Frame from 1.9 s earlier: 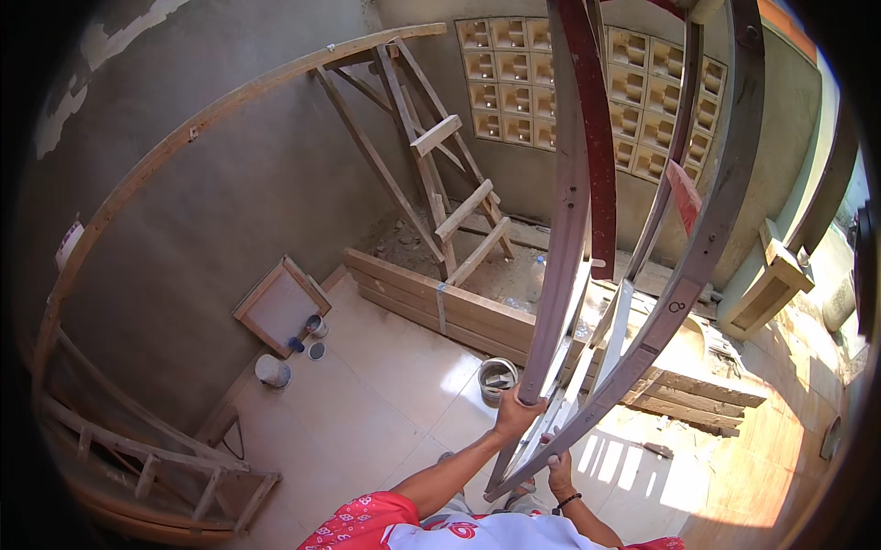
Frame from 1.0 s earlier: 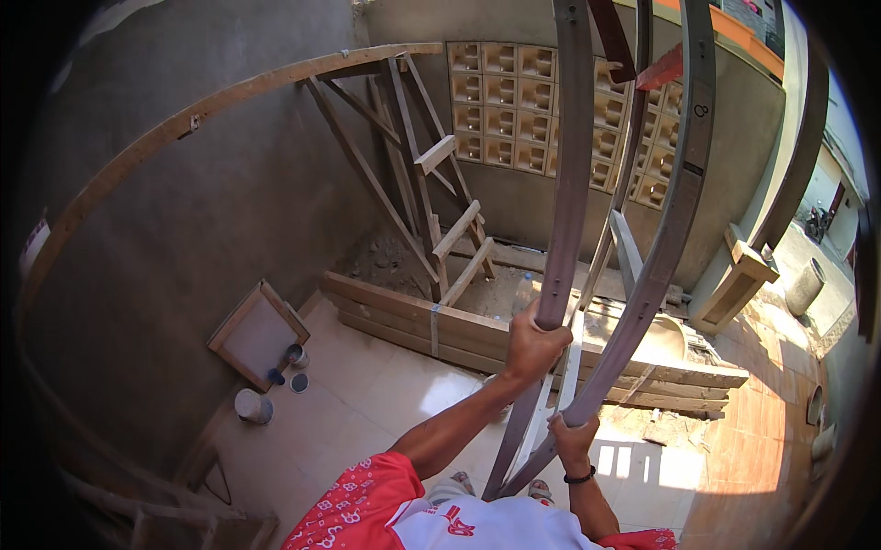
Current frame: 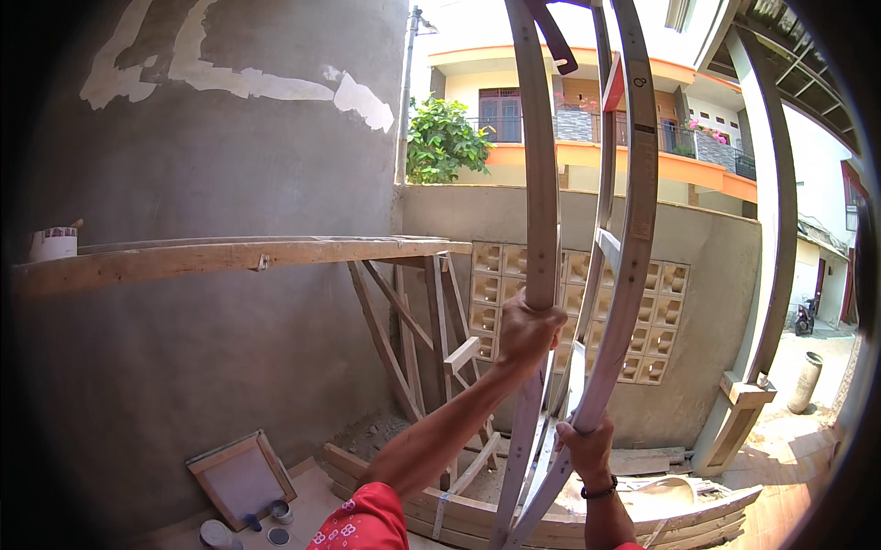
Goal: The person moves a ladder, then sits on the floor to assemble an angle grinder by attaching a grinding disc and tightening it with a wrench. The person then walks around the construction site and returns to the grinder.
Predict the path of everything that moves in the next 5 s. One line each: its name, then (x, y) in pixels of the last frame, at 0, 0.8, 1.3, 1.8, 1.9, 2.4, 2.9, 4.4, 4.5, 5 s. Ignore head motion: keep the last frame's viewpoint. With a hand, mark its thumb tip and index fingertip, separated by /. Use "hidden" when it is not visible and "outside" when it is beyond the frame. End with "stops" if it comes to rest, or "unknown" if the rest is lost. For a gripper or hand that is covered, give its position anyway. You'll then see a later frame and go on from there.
aluminium folding ladder with red feet: (589, 206) (483, 255) (466, 277) (463, 233) (455, 227) (451, 203) (444, 206) (413, 170) stops
left hand: (561, 315)/(553, 311) (478, 298)/(461, 269) (467, 312)/(454, 296) (466, 248)/(459, 244) (464, 236)/(456, 233) (452, 207)/(448, 206) (451, 158)/(427, 137) (404, 125)/(394, 124) (404, 126)/(394, 124) (399, 130)/(392, 132)
right hand: (561, 425)/(574, 418) (507, 209)/(510, 212) (482, 201)/(488, 200) (462, 173)/(469, 165) (457, 164)/(466, 153) (446, 287)/(470, 265) (444, 237)/(460, 206) (391, 173)/(410, 157) (390, 172)/(408, 156) (382, 177)/(404, 158)

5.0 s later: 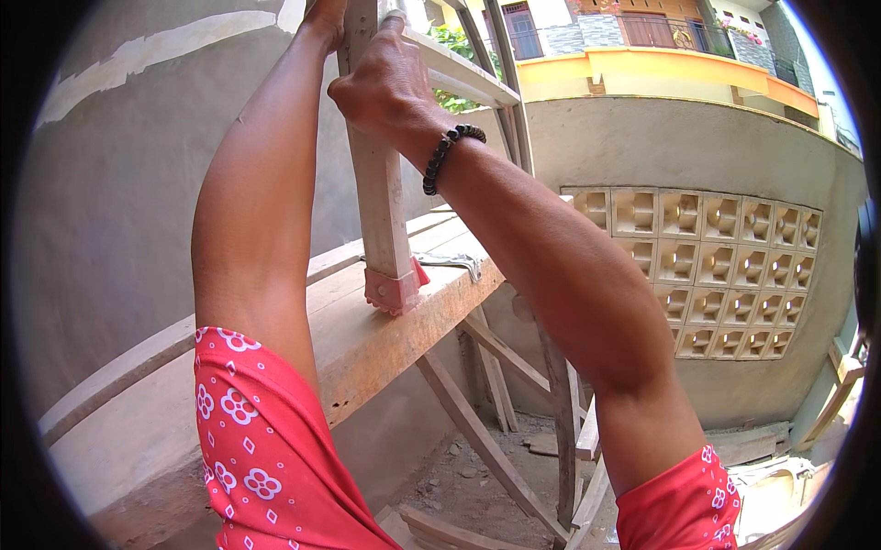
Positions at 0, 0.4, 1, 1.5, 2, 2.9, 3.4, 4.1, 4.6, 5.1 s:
aluminium folding ladder with red feet: (434, 62) (420, 37) (402, 29) (392, 37) (399, 48) (410, 85) (418, 92) (437, 43) (437, 43) hidden
left hand: outside outside (340, 4)/(332, 21) (330, 10)/(316, 34) (337, 41)/(325, 62) (347, 117)/(313, 120) (352, 131)/(292, 113) outside outside unknown
right hand: (357, 86)/(412, 23) (348, 98)/(391, 37) (328, 110)/(357, 45) (318, 115)/(347, 52) (319, 114)/(348, 59) (569, 207)/(576, 183) (583, 309)/(585, 281) (584, 485)/(600, 480) outside unknown

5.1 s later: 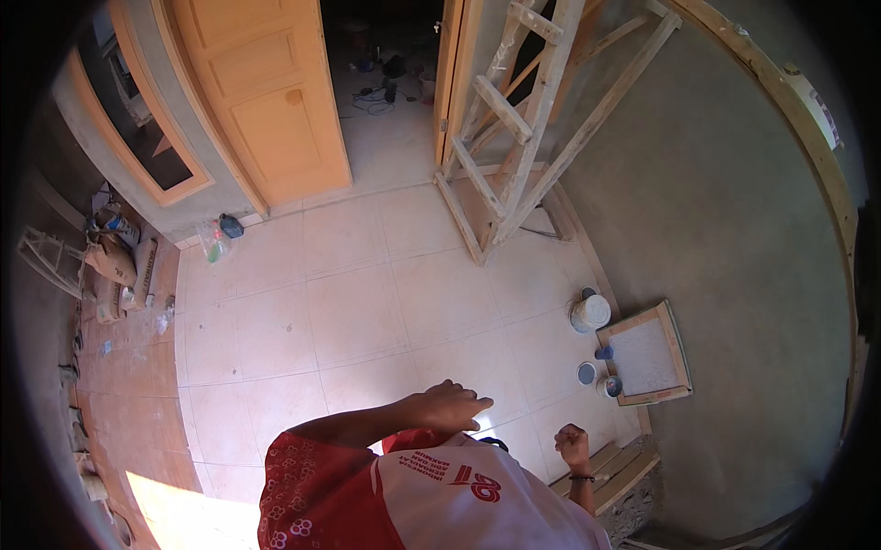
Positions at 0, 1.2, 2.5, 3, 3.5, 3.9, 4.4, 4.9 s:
left hand: (475, 431)/(479, 409) (305, 299)/(307, 305) (361, 129)/(365, 137) (307, 94)/(307, 102) (323, 81)/(321, 89) (320, 73)/(317, 81) (329, 65)/(326, 71) (381, 87)/(382, 89)
right hand: (559, 436)/(557, 439) (421, 165)/(423, 170) (406, 76)/(406, 73) (428, 76)/(424, 78) (412, 71)/(410, 72) (417, 63)/(417, 64) (413, 83)/(413, 85) (413, 105)/(415, 102)

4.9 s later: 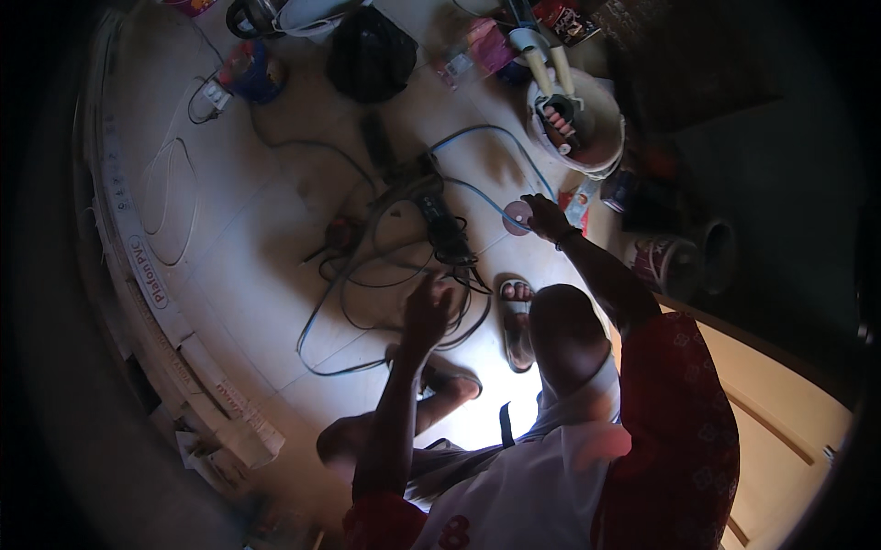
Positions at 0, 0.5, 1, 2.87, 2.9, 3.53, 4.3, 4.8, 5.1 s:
dark round grinding disc: (518, 217) (518, 221) (492, 202) (496, 220) (499, 221) (480, 213) (485, 208) (490, 199) (482, 202)
left hand: (448, 292)/(439, 274) (471, 253)/(463, 238) (470, 216)/(475, 208) (473, 208)/(476, 197) (473, 210)/(476, 200) (457, 218)/(453, 215) (465, 217)/(462, 213) (466, 205)/(463, 200) (468, 208)/(465, 200)
right hand: (526, 220)/(522, 199) (515, 209)/(521, 196) (526, 202)/(524, 199) (515, 198)/(501, 183) (510, 201)/(496, 184) (479, 217)/(469, 210) (483, 209)/(479, 205) (492, 200)/(481, 203) (481, 203)/(470, 203)

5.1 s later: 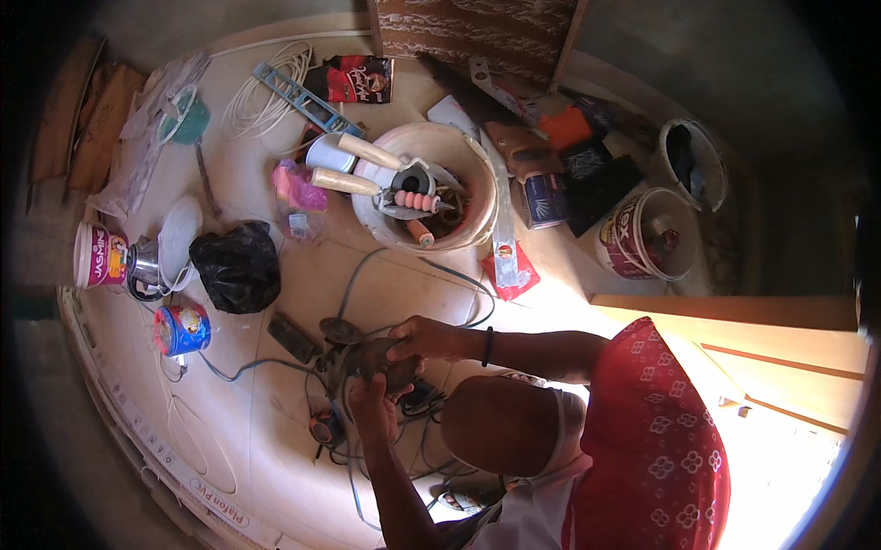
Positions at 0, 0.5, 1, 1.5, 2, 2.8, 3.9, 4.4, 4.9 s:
dark round grinding disc: (381, 366) (388, 374) (398, 376) (426, 304) stops
blue corded angle grinder: (399, 390) (399, 390) (399, 390) (371, 356) (377, 360) (364, 403) (335, 437) (297, 503) (306, 507)
flat metal pin wrench: hidden hidden hidden hidden hidden hidden (337, 341) (387, 316) (295, 178)
left hand: (378, 373)/(378, 360) (384, 380)/(384, 365) (405, 375)/(408, 366) (387, 354)/(358, 367) (382, 351)/(355, 361) (385, 380)/(326, 393) (304, 437)/(303, 415) (276, 509)/(281, 518) (284, 515)/(270, 492)
right hand: (390, 356)/(386, 357) (399, 371)/(394, 365) (413, 368)/(416, 359) (438, 296)/(438, 291) (459, 286)/(448, 264) (308, 417)/(292, 386) (338, 313)/(338, 306) (428, 332)/(403, 321) (389, 179)/(328, 133)

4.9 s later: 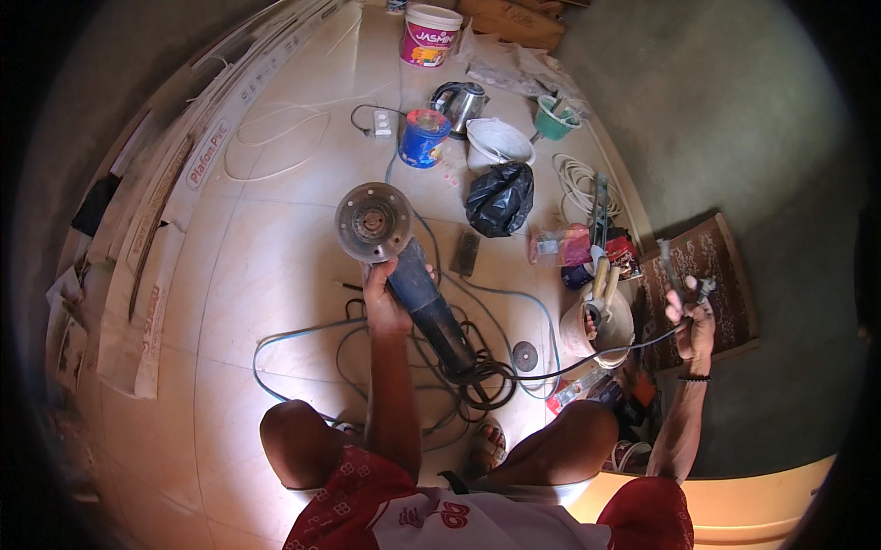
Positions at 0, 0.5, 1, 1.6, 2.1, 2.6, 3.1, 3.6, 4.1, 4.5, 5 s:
blue corded angle grinder: (413, 286) (471, 306) (499, 319) (503, 327) (510, 330) (512, 331) (512, 334) (516, 343) (514, 354) (518, 341) (518, 314)
flat metal pin wrench: (672, 272) (580, 278) (568, 301) (675, 291) (633, 280) (616, 283) (581, 301) (599, 306) (599, 303) (582, 306) (551, 315)
left hand: (392, 259)/(402, 242) (470, 289)/(454, 250) (494, 299)/(489, 262) (503, 309)/(494, 265) (513, 312)/(501, 267) (519, 313)/(501, 262) (525, 315)/(505, 261) (534, 336)/(524, 274) (543, 344)/(536, 292) (540, 323)/(525, 276) (534, 305)/(501, 266)
right hand: (687, 306)/(688, 282) (614, 322)/(613, 301) (610, 349)/(600, 321) (646, 355)/(665, 313) (629, 335)/(622, 286) (635, 308)/(616, 284) (589, 318)/(589, 291) (624, 315)/(604, 298) (629, 322)/(597, 309) (590, 318)/(586, 288) (561, 316)/(563, 288)

